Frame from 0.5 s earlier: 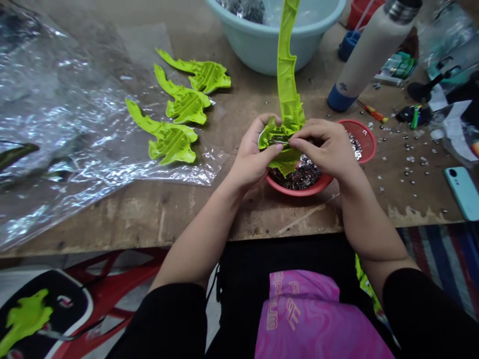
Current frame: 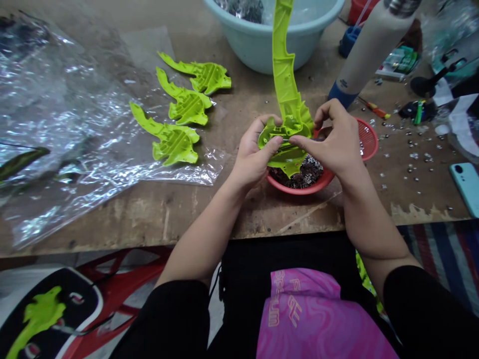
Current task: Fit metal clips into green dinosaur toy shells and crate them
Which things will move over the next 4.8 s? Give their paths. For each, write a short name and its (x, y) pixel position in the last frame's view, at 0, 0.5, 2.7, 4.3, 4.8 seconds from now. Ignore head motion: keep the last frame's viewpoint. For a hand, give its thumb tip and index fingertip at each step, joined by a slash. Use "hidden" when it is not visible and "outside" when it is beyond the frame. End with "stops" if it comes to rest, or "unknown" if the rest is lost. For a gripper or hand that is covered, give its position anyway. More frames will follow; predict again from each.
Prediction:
green dinosaur toy shell: (173, 140) (173, 140) hidden (267, 99) (270, 105)
small clear-handled screwdriver: (299, 137) (297, 137) hidden (336, 118) (329, 122)
right hand: (284, 140)/(306, 126) (282, 139)/(298, 106) (462, 259)/(421, 247) (306, 122)/(325, 119) unknown

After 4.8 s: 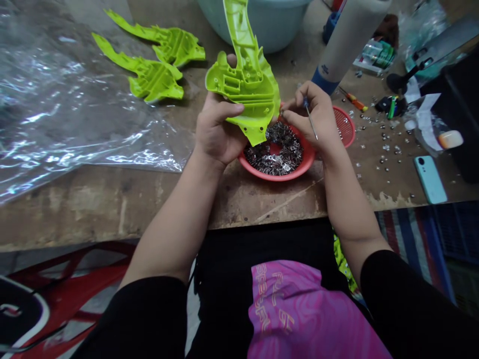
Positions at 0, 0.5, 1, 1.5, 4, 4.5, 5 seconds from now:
green dinosaur toy shell: (246, 85) (248, 88) (242, 87) (244, 87) (242, 88) (254, 87) (266, 96)
small clear-handled screwdriver: (307, 107) (301, 111) (281, 148) (280, 142) (331, 121) (329, 123) (340, 117)
left hand: (250, 99)/(252, 59) (250, 102)/(254, 84) (244, 101)/(248, 71) (234, 94)/(225, 43) (244, 100)/(250, 91) (217, 65)/(253, 72) (243, 83)/(259, 88)

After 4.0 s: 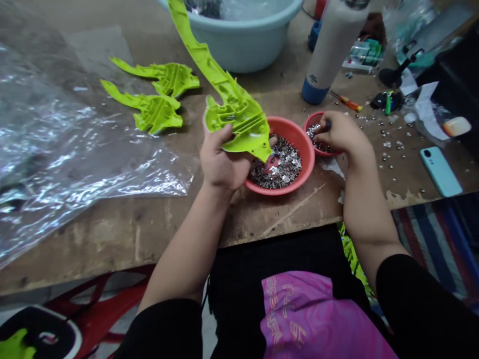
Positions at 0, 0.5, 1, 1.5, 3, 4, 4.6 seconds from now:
green dinosaur toy shell: (234, 113) (244, 112) (256, 119) (264, 121) (274, 163) (272, 137) (275, 134)
small clear-handled screwdriver: (328, 125) (326, 127) (336, 120) (322, 128) (330, 130) hidden (291, 145)
left hand: (237, 124)/(243, 112) (207, 100)/(241, 99) (233, 113)/(249, 112) (257, 131)/(255, 89) (271, 169)/(283, 138) (270, 147)/(264, 123) (282, 144)/(269, 127)
right hand: (321, 137)/(328, 125) (317, 132)/(322, 127) (320, 130)/(330, 122) (314, 136)/(318, 128) (290, 139)/(321, 131) unknown

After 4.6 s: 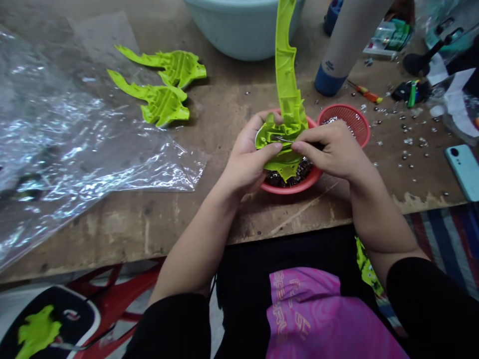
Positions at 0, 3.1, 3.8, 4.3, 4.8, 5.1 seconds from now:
green dinosaur toy shell: (161, 103) (163, 183) (225, 93) (237, 101) (242, 107) (241, 106)
small clear-handled screwdriver: (303, 142) hidden (283, 143) (299, 146) (295, 147) (290, 158)
left hand: (296, 141)/(281, 122) (165, 199)/(167, 194) (216, 97)/(215, 71) (237, 97)/(231, 78) (238, 106)/(237, 91) (238, 111)/(234, 89)

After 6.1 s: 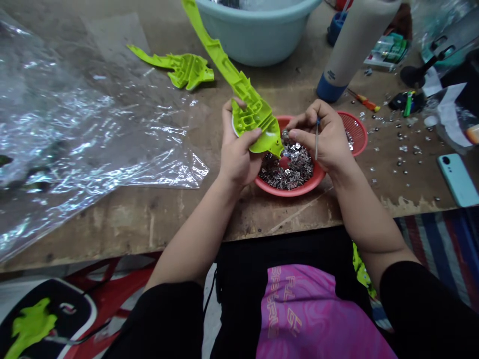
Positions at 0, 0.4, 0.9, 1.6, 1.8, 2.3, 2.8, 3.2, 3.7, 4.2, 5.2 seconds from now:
green dinosaur toy shell: (253, 112) (275, 128) (279, 131) (278, 115) (279, 115) (279, 115) (276, 118) (269, 116) (273, 118) (273, 119) hidden
small clear-handled screwdriver: (317, 128) (318, 136) (318, 134) (316, 150) (317, 151) (316, 147) (321, 135) (319, 136) (314, 138) (313, 140) (341, 131)
left hand: (266, 123)/(248, 106) (281, 138)/(271, 132) (282, 133)/(277, 136) (279, 140)/(273, 139) (279, 142)/(273, 140) (280, 143)/(275, 140) (271, 136)/(272, 134) (251, 115)/(253, 119) (285, 146)/(262, 128) (287, 154)/(270, 131) unknown
right hand: (285, 133)/(311, 122) (279, 127)/(309, 128) (282, 129)/(308, 136) (282, 139)/(297, 149) (281, 141)/(299, 150) (288, 141)/(301, 149) (295, 136)/(310, 138) (283, 138)/(303, 134) (281, 140)/(302, 141) (281, 139)/(300, 143) (301, 118)/(323, 125)

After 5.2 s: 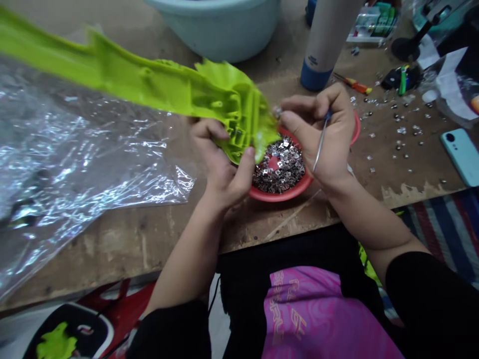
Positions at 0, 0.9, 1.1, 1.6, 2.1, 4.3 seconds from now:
green dinosaur toy shell: hidden (251, 113) (251, 113) (246, 115) (215, 108) (262, 132)
small clear-handled screwdriver: (326, 124) (299, 140) (293, 150) (357, 93) (345, 99) (310, 114)
right hand: (278, 114)/(305, 119) (262, 134)/(277, 144) (263, 142)/(271, 149) (328, 108)/(338, 105) (332, 109)/(344, 101) (298, 105)/(287, 111)

